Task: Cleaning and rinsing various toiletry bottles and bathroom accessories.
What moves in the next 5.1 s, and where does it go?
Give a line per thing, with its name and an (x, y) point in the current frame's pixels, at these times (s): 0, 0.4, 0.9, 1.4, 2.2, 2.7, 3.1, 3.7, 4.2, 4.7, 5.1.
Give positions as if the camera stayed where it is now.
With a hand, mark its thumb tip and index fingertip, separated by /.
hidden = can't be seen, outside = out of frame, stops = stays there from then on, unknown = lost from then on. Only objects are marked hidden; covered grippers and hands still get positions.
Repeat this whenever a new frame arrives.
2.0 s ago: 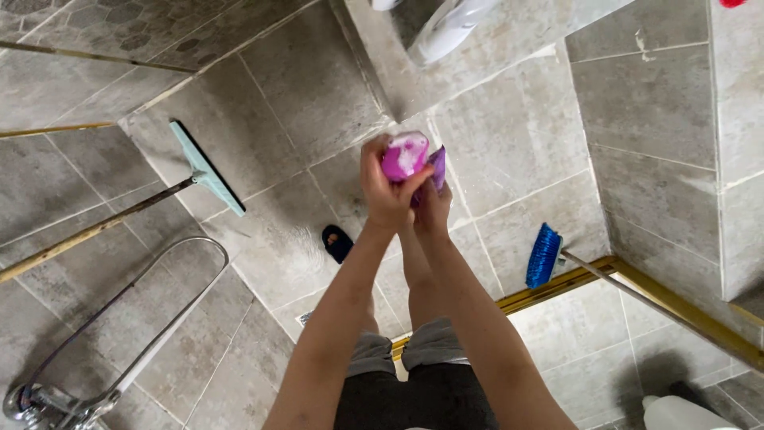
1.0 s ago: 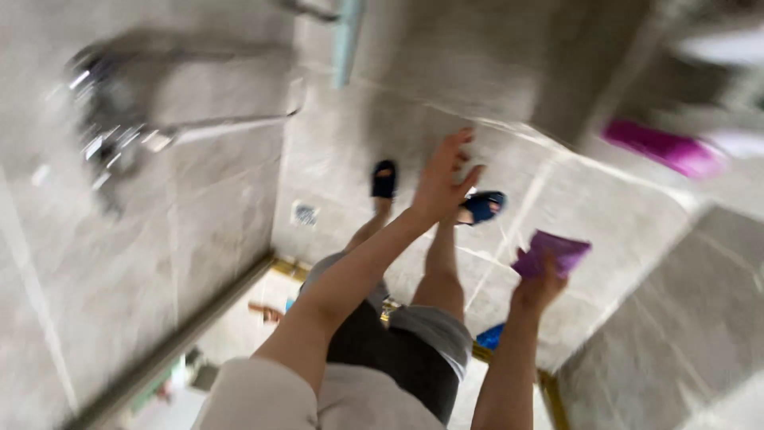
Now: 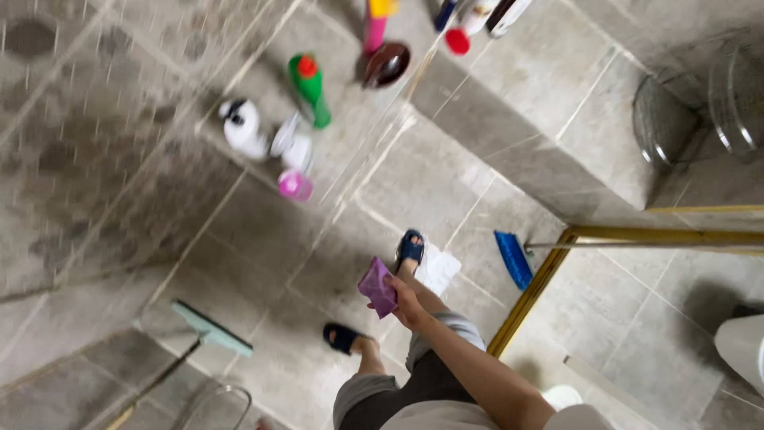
purple cleaning cloth: (378, 287) (484, 197) (540, 80) outside outside outside (512, 55) (541, 49) outside outside (489, 28)
dark brown bottle with black cap: (507, 14) (507, 14) (507, 14) (516, 19) (531, 27) (541, 24) (511, 53) (538, 13) outside stops
white bottle with gold cap: (479, 13) (479, 13) (479, 13) (479, 13) (479, 13) (479, 13) (479, 13) (479, 13) (479, 13) (483, 12) (488, 26)
right hand: (390, 276)/(377, 277) (488, 193)/(478, 185) (549, 78)/(543, 75) outside outside/(544, 0) outside (525, 48)/(512, 60) (542, 43)/(530, 40) outside outside (494, 32)/(489, 36)

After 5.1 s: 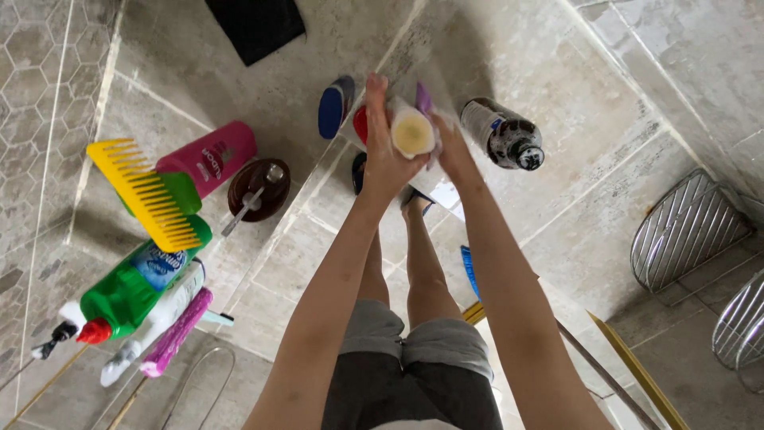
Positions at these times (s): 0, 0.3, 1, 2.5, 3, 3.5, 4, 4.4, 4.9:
purple cleaning cloth: (425, 105) (443, 116) (466, 158) (323, 103) (359, 114) (360, 88) (359, 86) (355, 89) (334, 100)
white bottle with gold cap: (411, 129) (424, 140) (396, 180) (434, 116) stops
dark blue Nivea Men bottle: (335, 106) (335, 106) (335, 106) hidden (317, 122) (313, 112) (309, 121) (320, 124) (318, 129)
left hand: (438, 144)/(379, 81) (453, 173)/(410, 83) (370, 201)/(343, 157) (341, 124)/(336, 109) (295, 122)/(299, 112) (282, 111)/(290, 97) (275, 110)/(283, 92) (279, 107)/(297, 97) (289, 115)/(292, 90)
right hand: (426, 127)/(429, 112) (450, 127)/(442, 97) (449, 186)/(440, 159) (322, 104)/(333, 78) (349, 116)/(356, 90) (371, 80)/(357, 72) (378, 74)/(367, 54) (367, 80)/(362, 64) (346, 88)/(346, 68)

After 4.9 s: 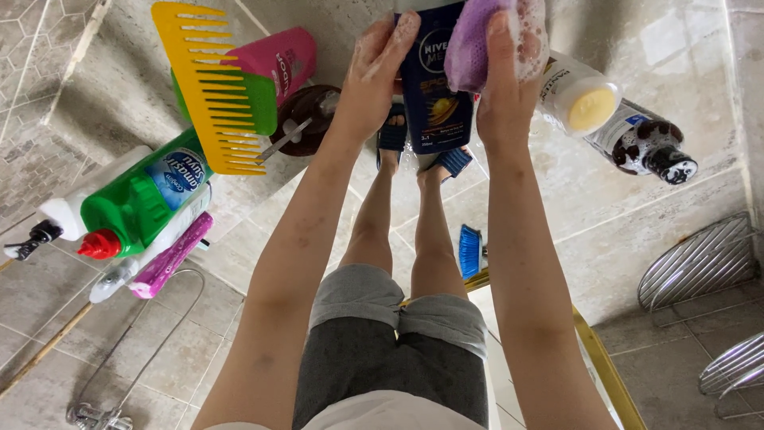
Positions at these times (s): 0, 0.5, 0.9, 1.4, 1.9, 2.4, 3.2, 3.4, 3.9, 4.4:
purple cleaning cloth: (474, 44) (452, 51) (437, 116) (472, 108) (478, 173) (479, 193) (415, 185) (391, 173) (295, 108) (319, 200)
dark blue Nivea Men bottle: (434, 74) (427, 84) (429, 59) (441, 122) (351, 145) (399, 84) (414, 56) stops
yellow comb with green brush: (210, 88) (210, 88) (210, 88) (210, 88) (210, 88) (210, 88) (210, 88) (210, 88) (214, 87) (270, 191)
left hand: (406, 47)/(406, 14) (399, 34)/(403, 18) (392, 47)/(381, 27) (437, 119)/(431, 73) (413, 141)/(384, 100) (432, 83)/(389, 37) (268, 182)/(231, 180) (197, 154)/(148, 146) (220, 98)/(201, 71) (265, 194)/(256, 175)
right hand: (504, 34)/(502, 7) (472, 38)/(477, 15) (408, 134)/(428, 97) (457, 128)/(476, 93) (475, 171)/(481, 158) (477, 194)/(480, 183) (420, 193)/(420, 175) (382, 186)/(397, 181) (281, 108)/(287, 79) (309, 201)/(319, 170)

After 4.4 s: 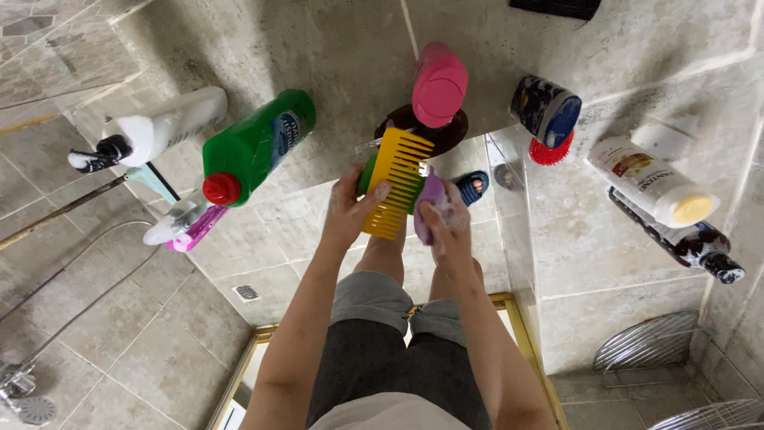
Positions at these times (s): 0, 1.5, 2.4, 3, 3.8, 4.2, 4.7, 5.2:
purple cleaning cloth: (431, 205) (460, 65) (509, 225) (315, 322) (299, 221) (290, 177) stops
yellow comb with green brush: (395, 183) (430, 124) (430, 124) (430, 124) (430, 124) hidden hidden hidden
pink Elidor shampoo bottle: (439, 85) (439, 81) (406, 220) (278, 344) (139, 371) (124, 384) (113, 377) (77, 343)
chrome faucet lever: (17, 380) (17, 380) hidden hidden hidden hidden outside (20, 357)
left hand: (389, 184)/(377, 162) (463, 96)/(427, 43) (390, 266)/(378, 198) (270, 387)/(256, 354) (158, 364)/(140, 359) (140, 374)/(130, 375) (123, 365)/(116, 366) (89, 332)/(79, 334)
right hand: (426, 204)/(435, 177) (454, 54)/(466, 30) (505, 164)/(478, 142) (344, 290)/(340, 254) (305, 205)/(306, 201) (263, 230)/(263, 225) outside (34, 335)/(21, 340)

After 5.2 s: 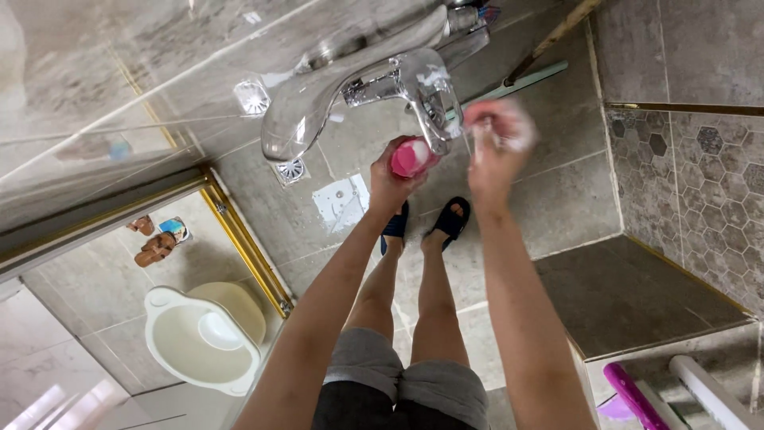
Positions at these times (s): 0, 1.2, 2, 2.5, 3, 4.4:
pink Elidor shampoo bottle: (412, 158) (459, 126) (481, 140) (451, 148) (417, 128) (434, 162)
left hand: (427, 172)/(410, 138) (449, 145)/(445, 119) (401, 118)/(417, 125) (414, 140)/(414, 130) (430, 130)/(421, 108) (434, 178)/(425, 141)
right hand: (467, 124)/(469, 110) (436, 147)/(446, 99) (467, 151)/(497, 130) (439, 152)/(461, 133) (422, 137)/(432, 118) (449, 190)/(461, 170)

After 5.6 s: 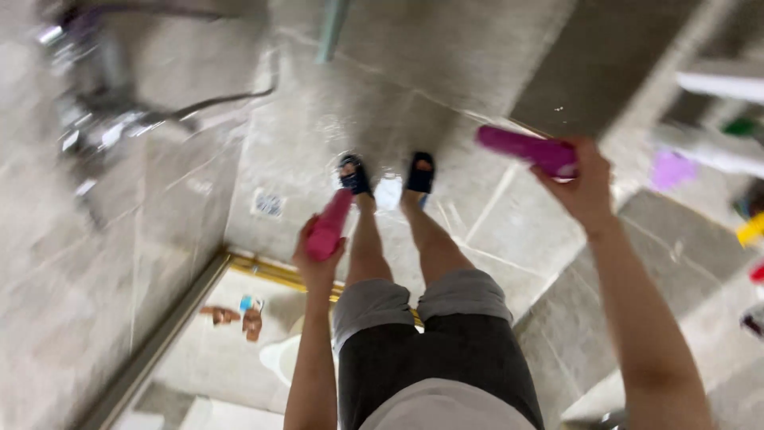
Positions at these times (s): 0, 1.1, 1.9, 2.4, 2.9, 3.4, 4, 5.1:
slim magenta bottle: (528, 149) hidden (236, 140) (223, 133) (280, 142) (470, 279) outside outside
pink Elidor shampoo bottle: (328, 223) (252, 244) (253, 241) (257, 239) (257, 240) (387, 269) outside outside
left hand: (345, 240)/(315, 216) (264, 259)/(233, 246) (266, 257)/(234, 243) (269, 257)/(238, 242) (270, 259)/(238, 239) (394, 282)/(376, 254) outside/(653, 422) outside

